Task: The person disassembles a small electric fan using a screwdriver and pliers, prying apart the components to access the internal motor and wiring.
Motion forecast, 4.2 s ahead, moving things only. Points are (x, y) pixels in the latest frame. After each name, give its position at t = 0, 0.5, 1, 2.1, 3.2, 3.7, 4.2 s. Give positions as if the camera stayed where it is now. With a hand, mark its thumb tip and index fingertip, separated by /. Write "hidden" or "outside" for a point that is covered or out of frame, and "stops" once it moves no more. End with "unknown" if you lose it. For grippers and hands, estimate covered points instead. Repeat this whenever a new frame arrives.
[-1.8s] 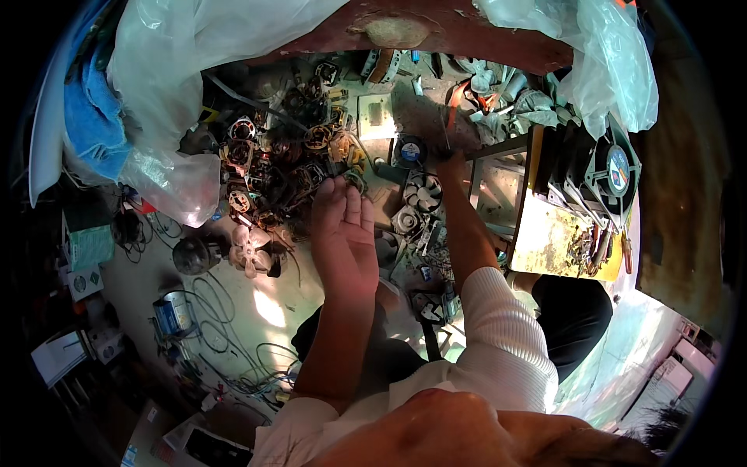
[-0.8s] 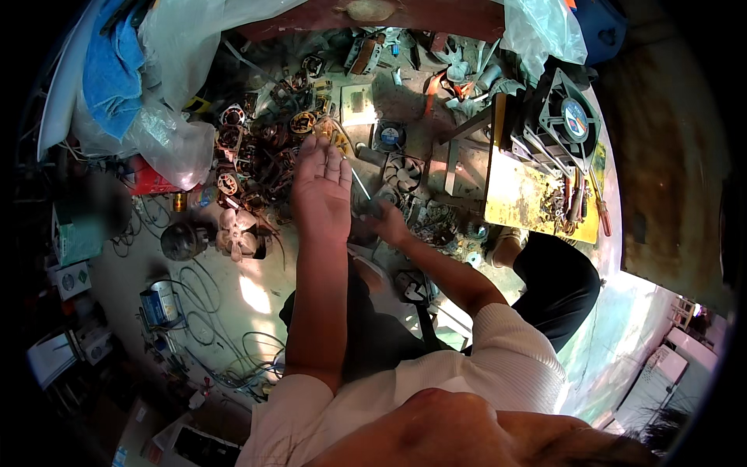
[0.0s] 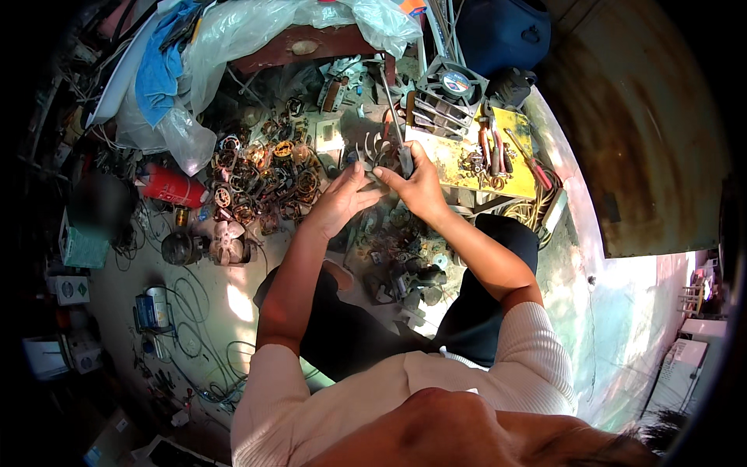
grey fan rotor with motor hub: (366, 156) (381, 152) (372, 156) (401, 155) (403, 152) (405, 146) (402, 144)
long screwdriver with dark handle: (399, 135) (430, 131) (423, 147) hidden (433, 144) stops
left hand: (354, 162)/(372, 157) (356, 142)/(381, 147) (375, 169)/(380, 162) (410, 170)/(411, 160) (403, 168)/(400, 137) (413, 169)/(397, 139) (403, 166)/(407, 154)
right hand: (374, 171)/(391, 154) (432, 151)/(430, 146) (429, 166)/(435, 149) (418, 162)/(420, 152) (414, 159)/(414, 154) (415, 165)/(416, 151) (416, 169)/(422, 142)

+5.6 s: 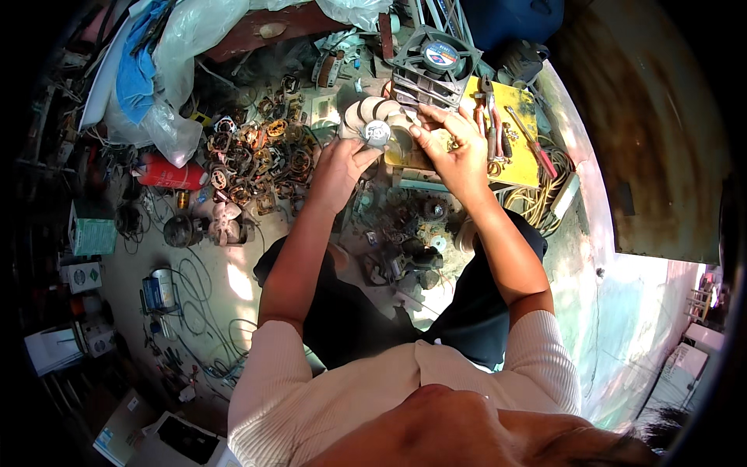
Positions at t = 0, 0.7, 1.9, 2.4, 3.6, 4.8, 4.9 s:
grey fan rotor with motor hub: (377, 133) (379, 133) (371, 136) (373, 131) (314, 139) (308, 136) (308, 135)
long screwdriver with dark handle: (416, 127) (416, 127) (416, 127) (416, 127) (404, 127) (370, 173) (368, 175)
left hand: (351, 140)/(364, 127) (346, 130)/(360, 123) (378, 147)/(370, 118) (374, 142)/(356, 111) (262, 126)/(324, 97) (261, 126)/(311, 110) (263, 125)/(310, 109)
right hand: (415, 133)/(423, 107) (409, 139)/(399, 144) (401, 154)/(399, 138) (403, 147)/(397, 139) (420, 152)/(435, 137) (393, 190)/(380, 170) (390, 192)/(377, 172)

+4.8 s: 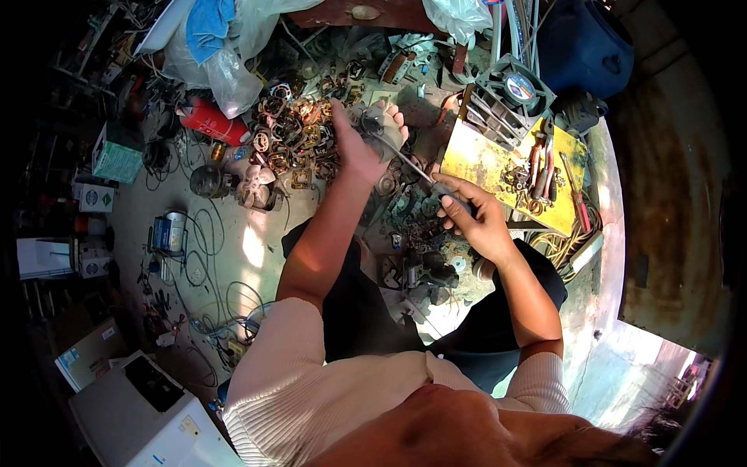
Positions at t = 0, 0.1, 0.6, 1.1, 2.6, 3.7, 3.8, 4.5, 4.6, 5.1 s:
grey fan rotor with motor hub: (372, 125) (372, 124) (375, 127) (362, 127) (377, 143) (378, 140) (378, 140) (382, 152) (389, 160) (374, 130)
long screwdriver with dark handle: (430, 179) (427, 180) (410, 181) (410, 186) (442, 184) (432, 191) (432, 191) (447, 190) (444, 192) (434, 187)
left hand: (328, 102)/(381, 101) (330, 101)/(380, 100) (340, 107)/(375, 110) (321, 104)/(363, 101) (383, 124)/(417, 120) (380, 117)/(416, 112) (381, 119)/(418, 115) (390, 129)/(426, 140) (400, 135)/(434, 152) (351, 98)/(393, 109)
right hand: (443, 201)/(435, 178) (440, 202)/(431, 179) (420, 203)/(412, 176) (423, 212)/(413, 182) (462, 208)/(449, 182) (444, 206)/(429, 181) (443, 207)/(428, 182) (453, 207)/(437, 179) (451, 208)/(435, 180) (441, 205)/(429, 175)

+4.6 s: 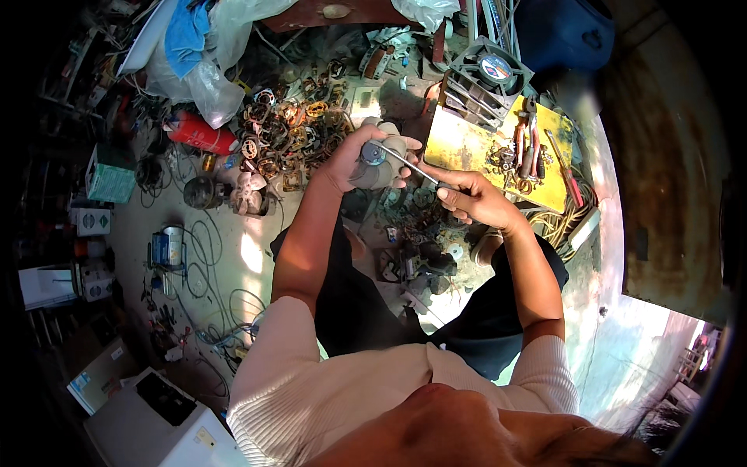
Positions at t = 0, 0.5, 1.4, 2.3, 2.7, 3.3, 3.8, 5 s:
grey fan rotor with motor hub: (373, 153) (356, 125) (368, 131) stops
long screwdriver with dark handle: (430, 179) (419, 174) (421, 179) (407, 172) (404, 175) (413, 188) (414, 177) (410, 173)
left hand: (382, 127)/(417, 140) (331, 96)/(373, 102) (361, 108)/(374, 106) (362, 112)/(368, 104) (344, 104)/(368, 103) (346, 105)/(367, 101) (348, 104)/(371, 100) (352, 105)/(374, 99)
right hand: (438, 194)/(420, 168) (428, 192)/(414, 164) (428, 182)/(408, 168) (419, 198)/(405, 165) (410, 196)/(401, 162) (419, 183)/(401, 166) (419, 194)/(408, 164) (418, 196)/(407, 164)

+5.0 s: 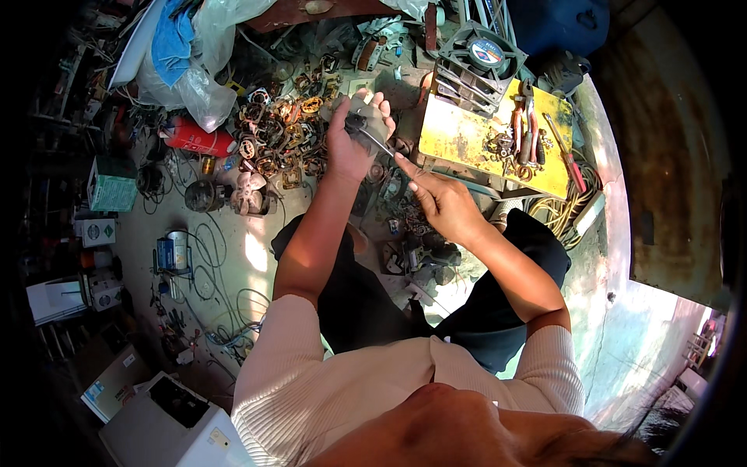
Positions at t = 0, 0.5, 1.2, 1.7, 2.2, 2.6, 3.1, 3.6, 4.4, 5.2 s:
grey fan rotor with motor hub: (358, 123) (360, 122) (367, 118) (364, 119) (366, 129) (371, 126) (371, 129) (372, 128) (370, 129) (373, 122)
left hand: (341, 99)/(363, 91) (341, 102)/(359, 92) (343, 96)/(361, 93) (341, 105)/(371, 100) (337, 104)/(371, 105) (335, 108)/(371, 102) (355, 104)/(376, 102) (366, 110)/(379, 99) (360, 114)/(368, 102) (362, 104)/(375, 100)

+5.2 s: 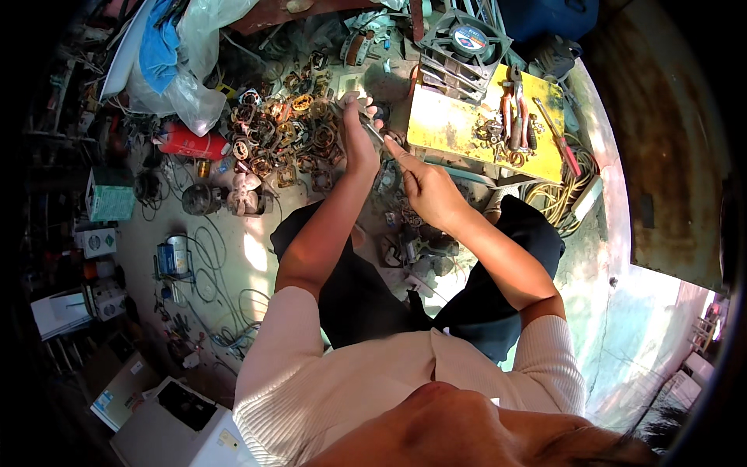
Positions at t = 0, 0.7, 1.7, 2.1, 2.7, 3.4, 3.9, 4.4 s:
grey fan rotor with motor hub: (361, 117) (364, 129) (397, 146) (396, 149) (399, 155) (393, 156) (397, 159) (362, 137)
long screwdriver with dark handle: (397, 155) (413, 169) (420, 144) (417, 149) (427, 133) (427, 139) (423, 143) (453, 136)
left hand: (348, 100)/(361, 94) (345, 116)/(378, 108) (378, 110)/(421, 124) (374, 109)/(421, 124) (379, 113)/(429, 139) (398, 120)/(428, 134) (386, 116)/(430, 147) (335, 98)/(399, 109)
right hand: (411, 176)/(389, 139) (421, 179)/(393, 152) (403, 165)/(405, 148) (402, 164)/(406, 147) (406, 144)/(404, 147) (406, 156)/(413, 167) (406, 158)/(405, 164) (427, 162)/(428, 170)

